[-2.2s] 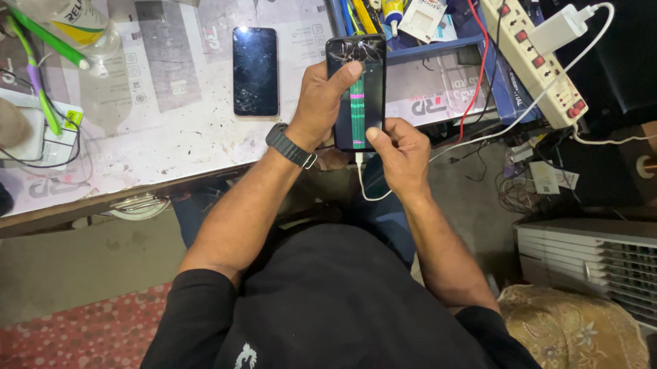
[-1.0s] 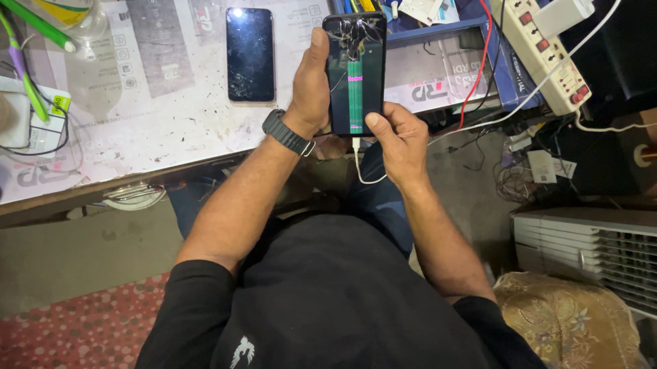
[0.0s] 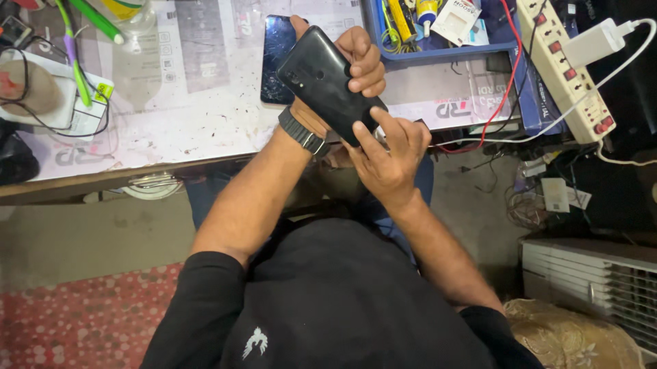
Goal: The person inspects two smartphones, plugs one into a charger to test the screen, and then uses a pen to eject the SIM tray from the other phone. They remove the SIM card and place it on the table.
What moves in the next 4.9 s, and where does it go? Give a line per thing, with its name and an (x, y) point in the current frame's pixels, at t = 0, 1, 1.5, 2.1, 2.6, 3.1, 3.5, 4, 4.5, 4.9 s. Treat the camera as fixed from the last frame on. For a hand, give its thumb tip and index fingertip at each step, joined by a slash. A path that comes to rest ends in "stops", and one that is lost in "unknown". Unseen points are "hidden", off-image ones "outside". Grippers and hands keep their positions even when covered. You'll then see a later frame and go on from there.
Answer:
black smartphone with cracked screen: (331, 86) (382, 83) (376, 82) (374, 79) (370, 85) (412, 107) (416, 92) stops
pink smartphone with cracked screen: (277, 57) (277, 57) (277, 57) (277, 57) (277, 57) (277, 57) (290, 56) (290, 61) (331, 76) (331, 86)
white charging cable: (508, 141) (519, 142) (505, 147) (504, 145) (505, 143) (519, 145) (518, 139) (497, 146) (483, 142) (477, 144)
left hand: (285, 11)/(358, 50) (380, 92)/(386, 70) (372, 90)/(376, 69) (369, 87)/(372, 67) (367, 94)/(367, 78) (408, 123)/(418, 138) (307, 67)/(269, 43) (299, 58)/(287, 41) (310, 50)/(355, 49) (308, 63)/(345, 61)
right hand: (348, 138)/(358, 124) (392, 142)/(408, 132) (395, 140)/(402, 134) (396, 137)/(404, 134) (416, 136)/(420, 129) (451, 110)/(458, 99) (462, 124)/(470, 114) (380, 128)/(382, 120) (353, 140)/(362, 131) (349, 140)/(354, 128)

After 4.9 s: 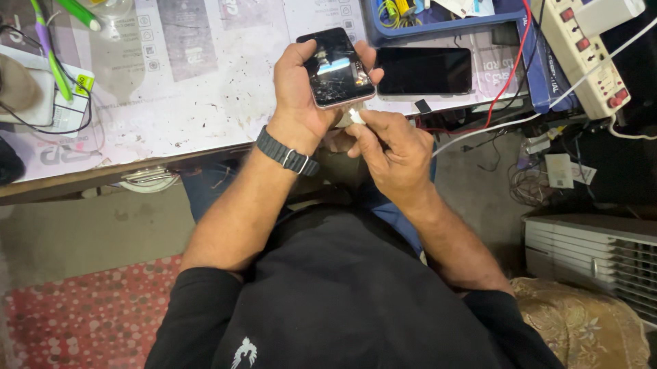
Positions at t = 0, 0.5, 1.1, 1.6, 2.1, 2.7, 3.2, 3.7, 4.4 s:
pink smartphone with cracked screen: (336, 68) (336, 67) (327, 56) (322, 56) (324, 58) (329, 54) (332, 41) (333, 43) (334, 52)
white charging cable: (498, 126) (497, 126) (497, 124) (497, 123) (496, 125) (484, 125) (494, 119) (484, 117) (478, 119)
left hand: (310, 43)/(349, 39) (313, 43)/(348, 38) (312, 40)/(345, 30) (313, 32)/(342, 24) (316, 34)/(343, 28) (276, 17)/(352, 13) (279, 15)/(363, 19) (279, 14)/(360, 13) (287, 18)/(364, 27)
right hand: (358, 127)/(363, 113) (358, 123)/(364, 109) (362, 119)/(368, 111) (363, 117)/(370, 110) (362, 119)/(369, 111) (351, 126)/(351, 105) (360, 103)/(348, 100) (360, 103)/(348, 100) (340, 116)/(349, 96)

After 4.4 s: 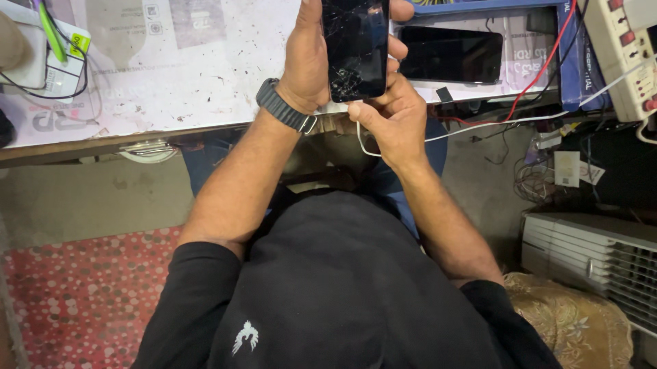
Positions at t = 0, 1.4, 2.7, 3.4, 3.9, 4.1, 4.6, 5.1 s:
pink smartphone with cracked screen: (355, 37) (334, 24) (329, 27) (328, 26) (320, 17) (307, 8) (314, 16) (311, 17)
white charging cable: (503, 122) (497, 123) (491, 120) (491, 119) (480, 119) (530, 111) (516, 112) (516, 112)
white charger adapter: (643, 10) (643, 10) (643, 10) (643, 10) (643, 10) (643, 10) (643, 10) outside
left hand: outside/(389, 9) outside outside outside outside outside outside outside
right hand: (353, 106)/(365, 85) (350, 92)/(359, 90) (349, 91)/(358, 92) (348, 89)/(356, 91) (360, 102)/(372, 99) (468, 120)/(483, 121) (652, 31)/outside (631, 8)/outside

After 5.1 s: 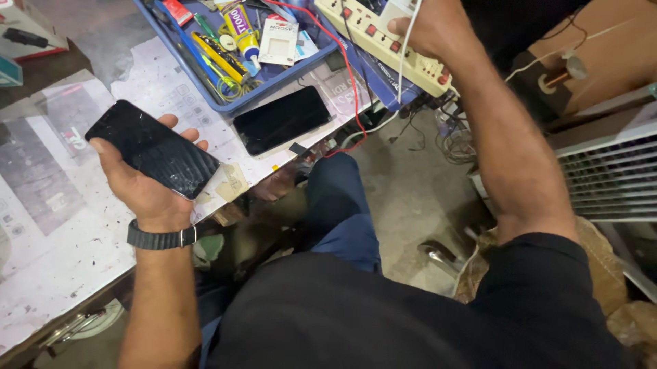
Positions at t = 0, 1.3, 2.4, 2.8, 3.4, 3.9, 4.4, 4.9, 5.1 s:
black smartphone with cracked screen: (282, 121) (282, 121) (282, 121) (282, 121) (282, 121) (269, 122) (213, 134) (131, 160) (108, 155)
pink smartphone with cracked screen: (154, 150) (168, 262) (69, 309) (44, 340) hidden hidden hidden hidden hidden
wooden drawer with metal handle: (77, 321) (77, 321) outside outside (37, 349) (5, 354) stops
left hand: (88, 147)/(145, 116) (78, 331)/(54, 336) outside (106, 361)/outside (24, 342)/(33, 344) (129, 292)/(97, 287) (132, 167)/(131, 160) (85, 162)/(77, 131) (59, 153)/(65, 127)
right hand: (391, 28)/(407, 8) (188, 243)/(174, 243) (95, 308)/(85, 298) (90, 293)/(89, 280) (180, 255)/(164, 249) (292, 140)/(260, 98) (227, 128)/(224, 126) (148, 144)/(155, 166) (127, 143)/(118, 157)

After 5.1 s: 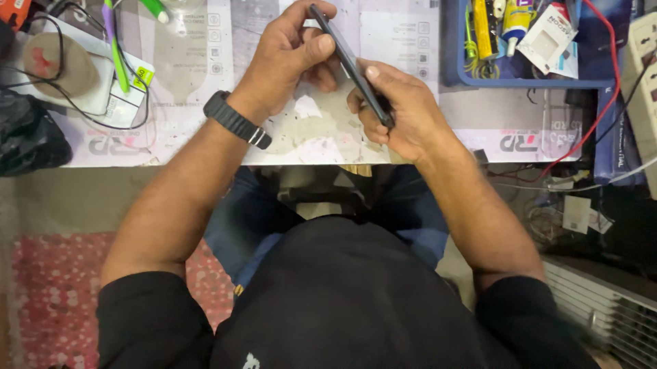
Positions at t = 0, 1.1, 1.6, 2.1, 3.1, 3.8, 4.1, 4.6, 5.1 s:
black smartphone with cracked screen: (351, 66) (318, 64) (330, 103) stops
key with red string: hidden hidden hidden hidden (199, 176) (227, 198) (222, 197) (208, 196) (208, 196)
left hand: (329, 42)/(333, 12) (323, 46)/(319, 5) unknown
right hand: (379, 68)/(351, 71) (333, 91)/(344, 43) (395, 207)/(403, 201) (344, 193)/(353, 179) (327, 219)/(325, 206) (359, 181)/(374, 163) (339, 176)/(342, 157) (408, 245)/(401, 233) (638, 173)/outside

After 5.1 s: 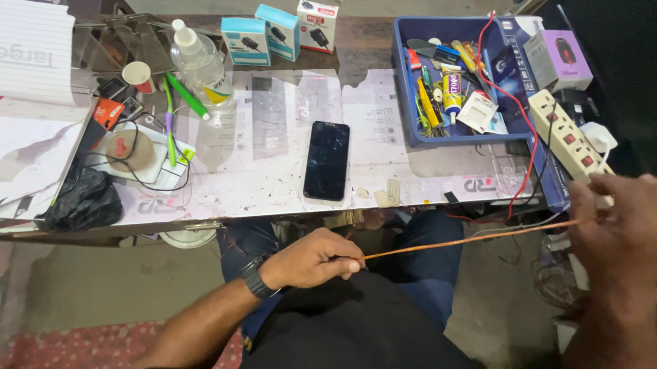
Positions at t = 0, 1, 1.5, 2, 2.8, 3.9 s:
clear pen with orange cord: (580, 219) (450, 207) (403, 227) (411, 194) (397, 194) (382, 164)
left hand: (357, 266)/(360, 267) (334, 244)/(327, 216) (372, 206)/(372, 210) (368, 188)/(372, 197) (359, 186)/(355, 197) (338, 156)/(324, 147)
right hand: (560, 192)/(575, 195) (459, 205)/(439, 193) (406, 215)/(384, 196) (385, 196)/(390, 176) (372, 191)/(383, 171) (361, 160)/(365, 150)

